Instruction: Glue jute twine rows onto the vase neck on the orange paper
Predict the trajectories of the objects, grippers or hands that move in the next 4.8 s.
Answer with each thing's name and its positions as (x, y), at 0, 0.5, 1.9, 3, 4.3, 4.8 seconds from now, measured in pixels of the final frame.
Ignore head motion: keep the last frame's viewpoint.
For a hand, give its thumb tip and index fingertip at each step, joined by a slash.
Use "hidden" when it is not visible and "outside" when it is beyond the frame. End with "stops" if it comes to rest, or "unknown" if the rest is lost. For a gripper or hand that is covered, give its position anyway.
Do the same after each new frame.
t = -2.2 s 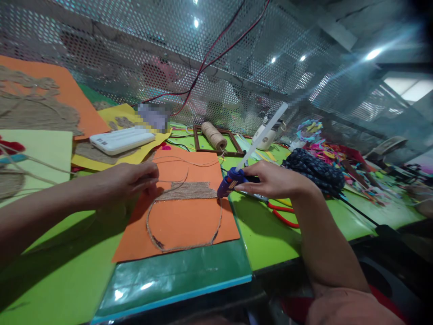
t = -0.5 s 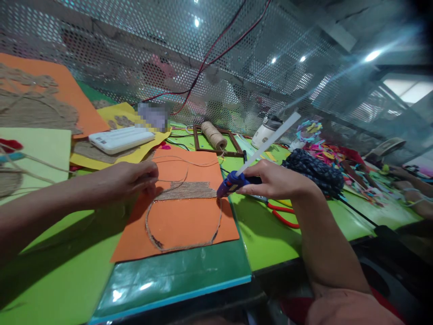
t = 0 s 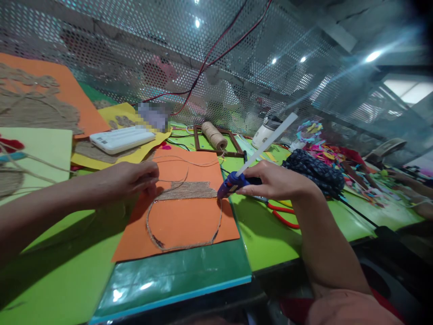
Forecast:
blue hot glue gun: (234, 181) (231, 181) (236, 182) (238, 153) (237, 159) (237, 159)
right hand: (237, 192)/(244, 193) (233, 193)/(237, 192) (238, 194)/(244, 193) (235, 156)/(238, 150) (223, 196)/(215, 200) (224, 198)/(218, 202)

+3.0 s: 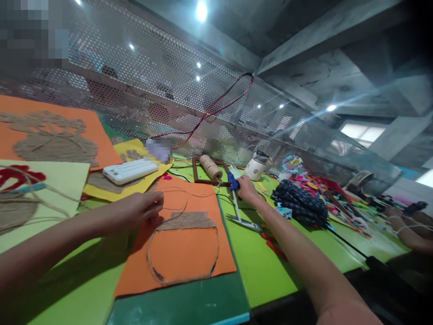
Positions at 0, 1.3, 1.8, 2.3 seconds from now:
right hand: (231, 186)/(233, 180) (222, 225)/(214, 230) (223, 227)/(216, 232) (226, 220)/(219, 219)

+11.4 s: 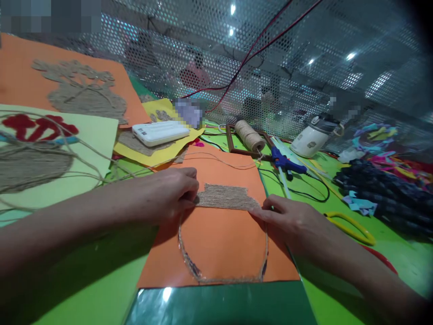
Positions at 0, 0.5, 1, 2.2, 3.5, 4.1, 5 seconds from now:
loose jute twine strand: (200, 206) (195, 206) (192, 205) (191, 207) (191, 203) stops
left hand: (192, 201)/(185, 206) (186, 202)/(183, 201) (178, 205)/(185, 195) (180, 204)/(184, 212) (177, 203)/(182, 205) (182, 202)/(181, 204) (184, 203)/(180, 204)

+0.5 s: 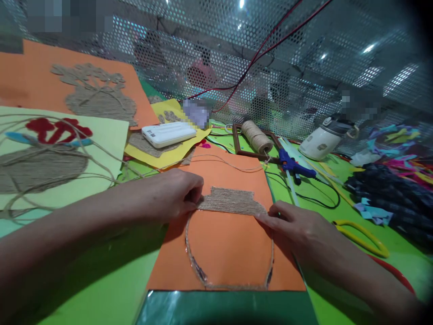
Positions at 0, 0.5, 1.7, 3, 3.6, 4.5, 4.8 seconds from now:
left hand: (193, 204)/(190, 203) (185, 208)/(192, 198) (187, 206)/(191, 214) (184, 205)/(189, 207) stops

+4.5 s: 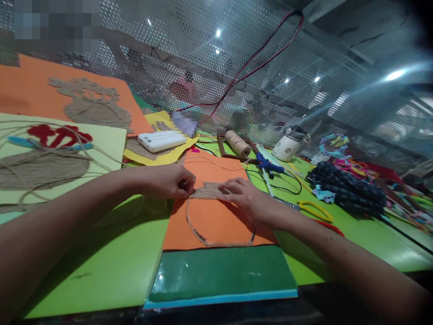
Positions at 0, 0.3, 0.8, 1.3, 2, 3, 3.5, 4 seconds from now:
scissors with red and yellow handles: (298, 208) (298, 208) (298, 208) (298, 208) (298, 208) (301, 208) (276, 205) (246, 201)
left hand: (188, 196)/(184, 198) (187, 197)/(183, 198) (190, 198)/(180, 197) (187, 197)/(179, 197) (187, 195)/(176, 197) (185, 194)/(180, 187) (186, 198)/(180, 199) (182, 200)/(179, 202)
right hand: (237, 211)/(214, 201) (235, 210)/(215, 201) (246, 191)/(235, 192) (239, 203)/(224, 201) (243, 194)/(232, 197) (306, 208)/(295, 205) unknown

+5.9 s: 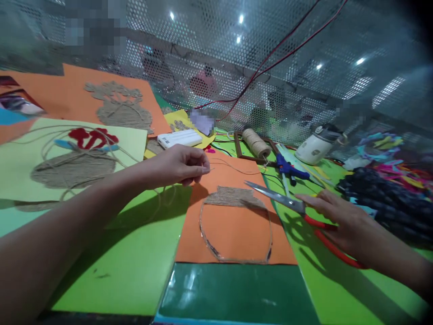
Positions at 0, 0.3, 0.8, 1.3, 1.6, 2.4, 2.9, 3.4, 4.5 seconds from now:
blue hot glue gun: (288, 169) (288, 169) (288, 169) (288, 169) (288, 169) (285, 164) (300, 154) (265, 194) (238, 195)
scissors with red and yellow handles: (300, 208) (344, 241) (350, 239) (350, 239) (350, 239) (350, 239) (350, 239) (350, 239) hidden
loose jute twine strand: hidden (223, 184) (236, 204) (238, 208) (239, 205) (220, 171) (215, 165) (213, 173) (215, 181)
right hand: (317, 221)/(295, 201) (349, 259)/(336, 236) (273, 213)/(265, 208) (245, 207)/(241, 215) (253, 209)/(253, 216) (287, 171)/(288, 164) (292, 160)/(296, 159) (271, 203)/(267, 209) (240, 207)/(241, 212)

